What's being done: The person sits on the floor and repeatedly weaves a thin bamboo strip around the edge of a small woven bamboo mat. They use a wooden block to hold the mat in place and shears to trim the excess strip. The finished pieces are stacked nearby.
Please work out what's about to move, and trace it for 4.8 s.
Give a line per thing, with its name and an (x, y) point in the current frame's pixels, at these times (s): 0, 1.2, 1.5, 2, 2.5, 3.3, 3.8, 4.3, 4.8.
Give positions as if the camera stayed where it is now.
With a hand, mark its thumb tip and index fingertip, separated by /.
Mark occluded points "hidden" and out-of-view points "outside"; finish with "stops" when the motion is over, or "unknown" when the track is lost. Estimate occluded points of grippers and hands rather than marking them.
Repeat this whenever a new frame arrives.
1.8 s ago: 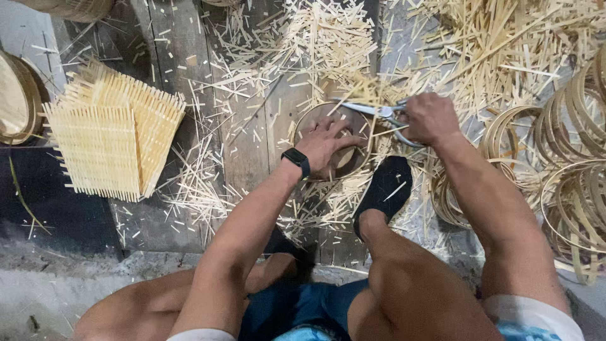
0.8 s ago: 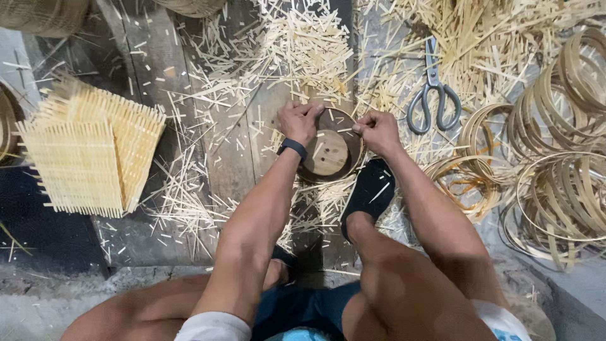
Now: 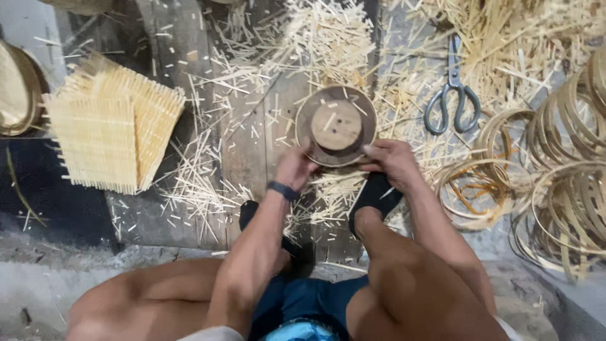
round wooden block: (335, 124) (409, 114) (431, 116) (428, 119) (427, 115) (420, 110) (343, 116) (318, 103) hidden
round woven bamboo tray: (335, 126) (311, 117) (304, 115) outside outside outside stops
woven bamboo mat: (93, 142) (93, 142) (93, 142) (93, 142) (93, 142) (93, 142) (87, 132) (193, 123) (328, 112)
left hand: (310, 142)/(314, 141) (271, 91)/(276, 108) (340, 141)/(331, 119) outside outside outside (150, 148)/(107, 134) unknown
right hand: (368, 147)/(367, 150) (418, 112)/(418, 108) (405, 129)/(458, 102) (404, 134)/(455, 103) (402, 133)/(455, 104) (418, 119)/(443, 99) (374, 120)/(367, 118) (366, 112)/(364, 108) (360, 112)/(368, 101)

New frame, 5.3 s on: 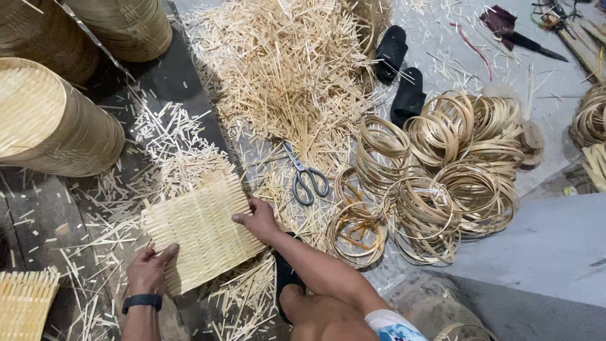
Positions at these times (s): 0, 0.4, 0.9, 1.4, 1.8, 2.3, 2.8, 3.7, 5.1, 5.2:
thin bamboo hoop: (428, 205) (428, 205) (428, 205) (431, 195) (343, 202) (262, 205) (226, 278) (172, 207) (198, 225) (203, 225)
left hand: (173, 248)/(165, 248) (180, 253)/(168, 260) (182, 250)/(172, 256) (154, 251)/(135, 255) (216, 226)/(199, 207) (215, 263)/(220, 248) (170, 252)/(185, 239) (84, 237)/(120, 236) (135, 229)/(138, 230) (152, 230)/(148, 229)
right hand: (233, 216)/(241, 209) (238, 221)/(244, 215) (241, 217)/(257, 215) (394, 221)/(401, 213) (351, 218)/(348, 209) (258, 147)/(260, 175) (211, 263)/(230, 213) (248, 170)/(234, 186) (239, 199)/(239, 188) (239, 198)/(240, 190)

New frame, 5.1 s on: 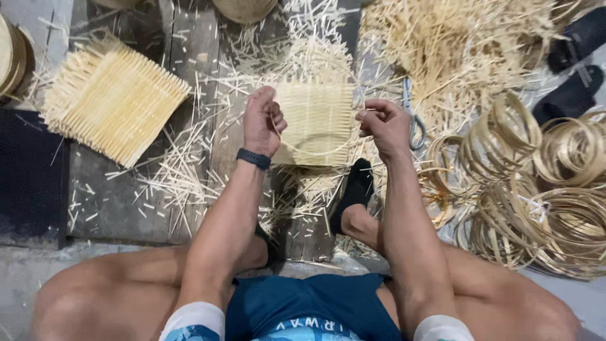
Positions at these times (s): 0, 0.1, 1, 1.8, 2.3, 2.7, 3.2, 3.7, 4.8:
metal shears: (412, 118) (412, 118) (412, 118) (412, 118) (412, 118) (412, 118) (412, 118) (403, 121) (358, 134)
woven bamboo mat: (311, 123) (311, 123) (311, 123) (311, 123) (311, 122) (303, 136) (320, 123) (309, 123) (307, 130)
thin bamboo hoop: (315, 118) (313, 123) (303, 125) (305, 131) (307, 123) (303, 135) hidden hidden hidden
left hand: (270, 94)/(270, 97) (275, 105)/(271, 103) (269, 125)/(264, 121) (283, 111)/(277, 104) (302, 89)/(301, 92) (301, 97)/(293, 107) (315, 120)/(311, 101) (316, 154)/(296, 118) (327, 150)/(312, 108)
right hand: (361, 114)/(363, 107) (353, 117)/(355, 112) (337, 124)/(340, 121) (323, 134)/(324, 119) (296, 156)/(295, 127) (315, 101)/(315, 106) (435, 100)/(440, 106) (391, 143)/(411, 136) (362, 149)/(377, 138)

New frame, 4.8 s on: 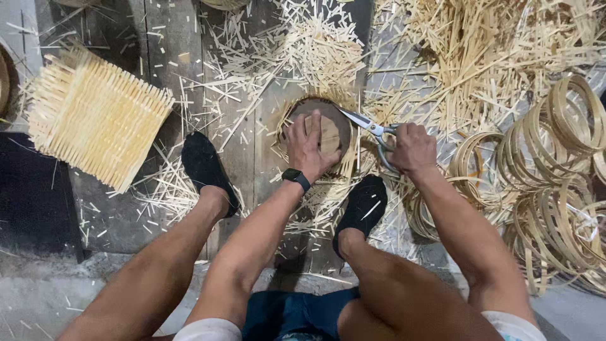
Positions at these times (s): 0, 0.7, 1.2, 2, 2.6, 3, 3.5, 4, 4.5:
metal shears: (377, 132) (380, 128) (370, 122) (362, 123) (374, 126) (374, 126) (375, 128) (424, 111) (426, 114)
round wooden block: (318, 132) (322, 138) (321, 143) (319, 142) (313, 138) (311, 137) (315, 141) (324, 144) (334, 148)
woven bamboo mat: (315, 132) (321, 136) (319, 141) (319, 142) (314, 138) (312, 137) (315, 141) (324, 144) (335, 146)
left hand: (338, 154)/(319, 109) (340, 168)/(326, 114) (322, 171)/(336, 123) (328, 167)/(331, 119) (335, 156)/(314, 109) (336, 158)/(319, 110) (324, 175)/(338, 128) (322, 117)/(304, 97) (337, 114)/(329, 106)
right hand: (381, 148)/(399, 134) (379, 141)/(401, 129) (379, 137)/(399, 123) (380, 136)/(396, 128) (385, 135)/(396, 131) (381, 137)/(398, 133) (385, 137)/(400, 128) (406, 138)/(438, 129) (360, 134)/(364, 136)

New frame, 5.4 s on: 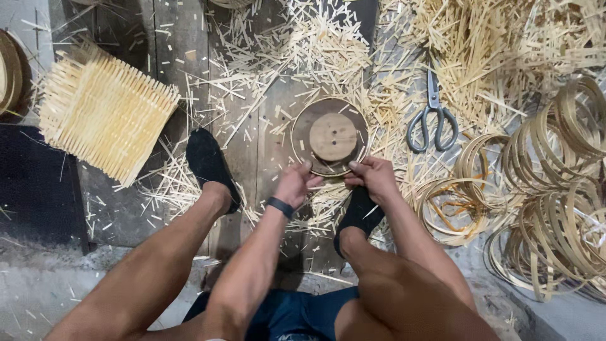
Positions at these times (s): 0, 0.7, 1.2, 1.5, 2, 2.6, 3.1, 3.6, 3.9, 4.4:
round wooden block: (330, 136) (353, 152) (400, 151) (391, 152) (397, 161) (380, 153) (355, 155) (330, 135) (301, 131) (301, 131)
woven bamboo mat: (329, 136) (349, 132) (297, 124) (292, 117) outside outside outside outside stops
woven bamboo mat: (117, 118) (117, 118) (117, 118) (117, 118) (117, 118) (117, 118) (117, 118) (117, 118) (117, 109) (119, 85)
left hand: (305, 164)/(306, 165) (342, 145)/(335, 123) (267, 99)/(261, 100) (322, 150)/(320, 133) outside outside outside (171, 107)/(129, 71) (162, 141)/(121, 114) (136, 102)/(134, 97)
right hand: (353, 163)/(353, 167) (335, 155)/(358, 136) (423, 158)/(406, 141) (416, 160)/(400, 146) (419, 172)/(409, 155) (404, 164)/(394, 148) (379, 158)/(369, 142) (375, 137)/(361, 136) (350, 160)/(343, 153) (353, 155)/(348, 155)

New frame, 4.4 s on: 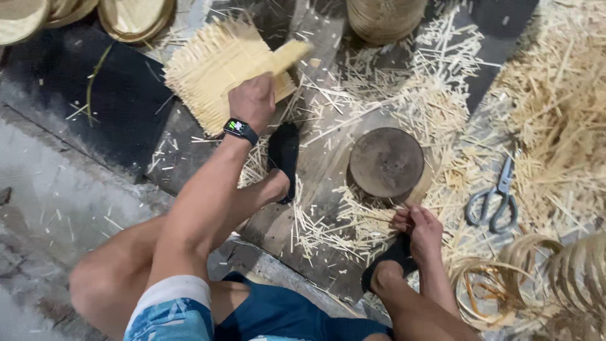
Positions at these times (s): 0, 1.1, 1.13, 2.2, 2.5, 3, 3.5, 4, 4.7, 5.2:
woven bamboo mat: (265, 68) (389, 166) (389, 166) (400, 179) stops
woven bamboo mat: (232, 81) (287, 103) stops
thin bamboo hoop: hidden hidden hidden outside outside outside (547, 303) (446, 274) (430, 257) (485, 246)
left hand: (268, 86)/(268, 81) (355, 163)/(343, 144) (353, 160)/(342, 145) (329, 146)/(319, 136) (324, 133)/(318, 125) (391, 150)/(387, 135) (584, 295)/(596, 280) (450, 285)/(449, 259) (424, 259)/(416, 247) (451, 253)/(458, 239)
right hand: (414, 208)/(407, 206) (413, 185)/(418, 187) (413, 185)/(417, 187) outside outside outside outside (503, 268)/(506, 249) (447, 306)/(451, 282) (542, 242)/(540, 234)

